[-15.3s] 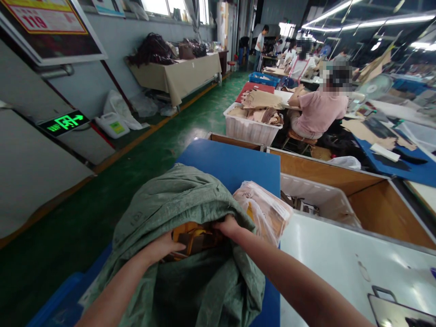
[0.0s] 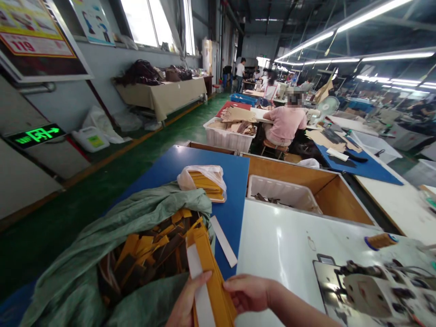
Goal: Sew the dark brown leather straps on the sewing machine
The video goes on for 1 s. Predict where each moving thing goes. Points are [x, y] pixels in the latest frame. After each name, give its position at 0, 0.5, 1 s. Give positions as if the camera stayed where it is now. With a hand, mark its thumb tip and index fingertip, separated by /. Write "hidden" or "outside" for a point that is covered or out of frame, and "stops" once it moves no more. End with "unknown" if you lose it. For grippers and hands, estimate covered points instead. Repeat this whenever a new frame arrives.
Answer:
bundle of yellow strips: [208, 280] [198, 284] [200, 279]
single white strip: [223, 241] [220, 235] [231, 257]
left hand: [214, 273]/[216, 267] [204, 284]/[204, 277] [209, 282]/[209, 274]
right hand: [220, 291]/[216, 303] [219, 243]/[221, 237] [226, 258]/[225, 263]

